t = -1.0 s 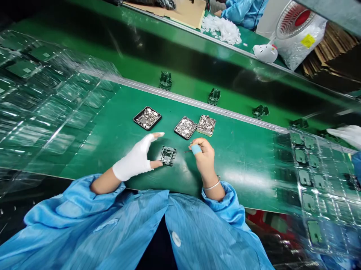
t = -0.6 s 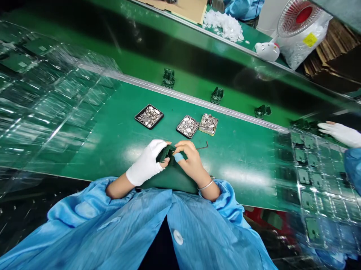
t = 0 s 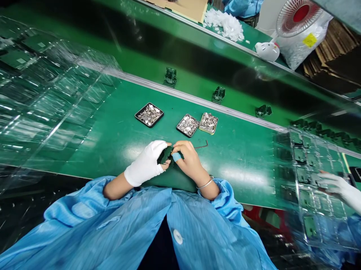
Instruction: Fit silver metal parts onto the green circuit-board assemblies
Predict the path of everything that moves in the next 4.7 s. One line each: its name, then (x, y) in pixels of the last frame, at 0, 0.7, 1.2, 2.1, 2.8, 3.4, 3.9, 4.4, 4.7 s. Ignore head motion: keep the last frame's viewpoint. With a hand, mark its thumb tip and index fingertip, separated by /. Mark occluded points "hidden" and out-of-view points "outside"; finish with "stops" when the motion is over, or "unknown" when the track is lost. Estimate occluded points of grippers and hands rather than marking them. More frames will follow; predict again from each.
small silver metal part: hidden hidden hidden hidden hidden hidden (176, 142) (175, 153) (180, 151)
left hand: (169, 159)/(172, 146) (169, 161)/(172, 148) (167, 153)/(173, 148) (172, 153)/(174, 149) (163, 146)/(165, 141) (160, 142)/(164, 140) (174, 141)/(175, 141) (174, 155)/(170, 155) (172, 162)/(171, 144)
right hand: (177, 154)/(172, 155) (176, 154)/(173, 155) (176, 154)/(173, 154) (181, 156)/(173, 150) (195, 128)/(189, 125) (192, 127)/(188, 127) (174, 144)/(176, 145) (178, 156)/(178, 157) (182, 151)/(181, 153)

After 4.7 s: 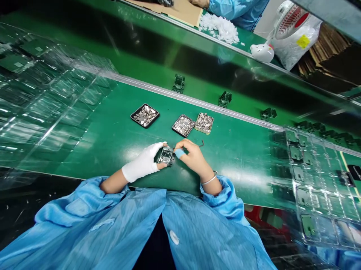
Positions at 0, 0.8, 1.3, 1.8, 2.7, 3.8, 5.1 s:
thin black hex key: (200, 146) (200, 146) (200, 146) (199, 142) (173, 147) (186, 139) hidden
left hand: (167, 162)/(167, 144) (165, 153)/(167, 149) (162, 152)/(160, 155) (166, 161)/(164, 141) (163, 159)/(161, 144) (166, 158)/(167, 141) (167, 147)/(171, 142)
right hand: (177, 150)/(175, 152) (175, 154)/(169, 153) (171, 156)/(165, 155) (186, 149)/(181, 148) (179, 153)/(174, 153) (179, 150)/(172, 149) (180, 148)/(174, 147)

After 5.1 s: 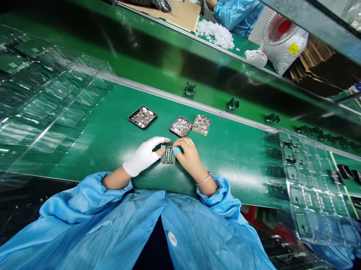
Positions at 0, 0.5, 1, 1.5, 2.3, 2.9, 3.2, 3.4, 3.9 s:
green circuit-board assembly: (168, 154) (167, 155) (170, 156) (171, 146) (147, 75) (158, 77) stops
green circuit-board assembly: hidden hidden hidden hidden hidden hidden hidden outside (91, 134)
left hand: (165, 148)/(168, 143) (167, 148)/(170, 145) (167, 147)/(168, 140) (165, 155)/(162, 142) (154, 76)/(142, 68) outside outside outside (77, 129)/(82, 136)
right hand: (178, 150)/(172, 148) (174, 151)/(168, 149) (172, 149)/(170, 145) (168, 153)/(170, 138) (171, 157)/(169, 142) (173, 158)/(168, 150) (179, 152)/(174, 148) (178, 151)/(174, 148) (156, 156)/(151, 141)

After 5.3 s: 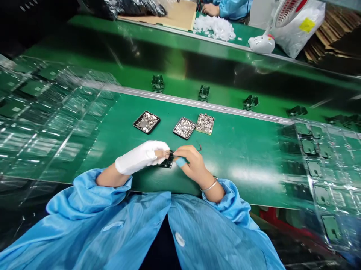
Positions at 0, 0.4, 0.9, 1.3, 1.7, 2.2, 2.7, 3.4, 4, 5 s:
left hand: (170, 154)/(165, 160) (172, 161)/(164, 171) (165, 160)/(164, 147) (165, 163)/(167, 153) (165, 166)/(168, 154) (164, 163)/(169, 151) (167, 158)/(169, 150) (169, 157)/(170, 157) (160, 150)/(163, 148) (161, 150)/(164, 149)
right hand: (178, 159)/(171, 156) (174, 165)/(169, 165) (179, 153)/(177, 155) (172, 160)/(167, 160) (172, 160)/(167, 160) (174, 158)/(169, 159) (178, 160)/(171, 157) (178, 161)/(170, 155) (191, 131)/(185, 130) (188, 128)/(184, 129)

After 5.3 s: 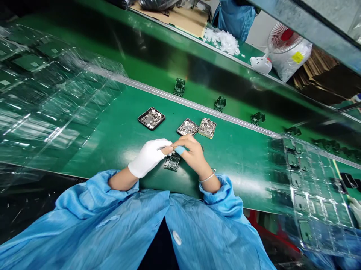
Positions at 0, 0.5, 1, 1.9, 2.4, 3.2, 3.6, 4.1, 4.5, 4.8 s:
green circuit-board assembly: (172, 161) (172, 161) (172, 161) (168, 157) (171, 158) (167, 159) (165, 166) (170, 154) (173, 152) (173, 155)
thin black hex key: (201, 151) (201, 151) (201, 151) (201, 151) (201, 151) (201, 151) (201, 151) (201, 151) (189, 151) (189, 148)
left hand: (174, 148)/(171, 153) (177, 153)/(172, 161) (176, 152)/(174, 161) (173, 161)/(173, 148) (173, 162)/(173, 150) (170, 164)/(171, 152) (164, 157)/(164, 159) (166, 151)/(166, 136) (172, 162)/(170, 143) (173, 161)/(173, 143)
right hand: (176, 146)/(171, 148) (175, 150)/(172, 153) (177, 151)/(172, 154) (182, 155)/(178, 157) (182, 158)/(176, 156) (178, 157)/(174, 157) (174, 162)/(168, 160) (184, 154)/(178, 152) (197, 154)/(190, 153) (192, 154)/(186, 153)

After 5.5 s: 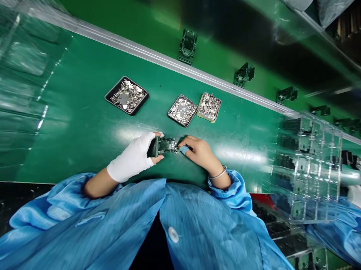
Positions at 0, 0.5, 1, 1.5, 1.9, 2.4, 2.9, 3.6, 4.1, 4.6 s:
green circuit-board assembly: (164, 146) (164, 146) (164, 147) (163, 146) (168, 143) (173, 149) (175, 155) (172, 149) stops
thin black hex key: (180, 146) (180, 145) (180, 146) (185, 143) (206, 144) stops
left hand: (161, 153)/(162, 136) (162, 154)/(162, 136) (162, 155)/(163, 137) (164, 155)/(161, 137) (166, 153)/(164, 128) (169, 158)/(169, 135) (173, 148)/(171, 144) (170, 143)/(175, 138) stops
right hand: (184, 147)/(178, 148) (186, 150)/(178, 150) (186, 152)/(178, 152) (184, 146)/(180, 145) (171, 157)/(169, 154) (216, 111)/(209, 108) (182, 139)/(175, 131) (180, 145)/(173, 142) stops

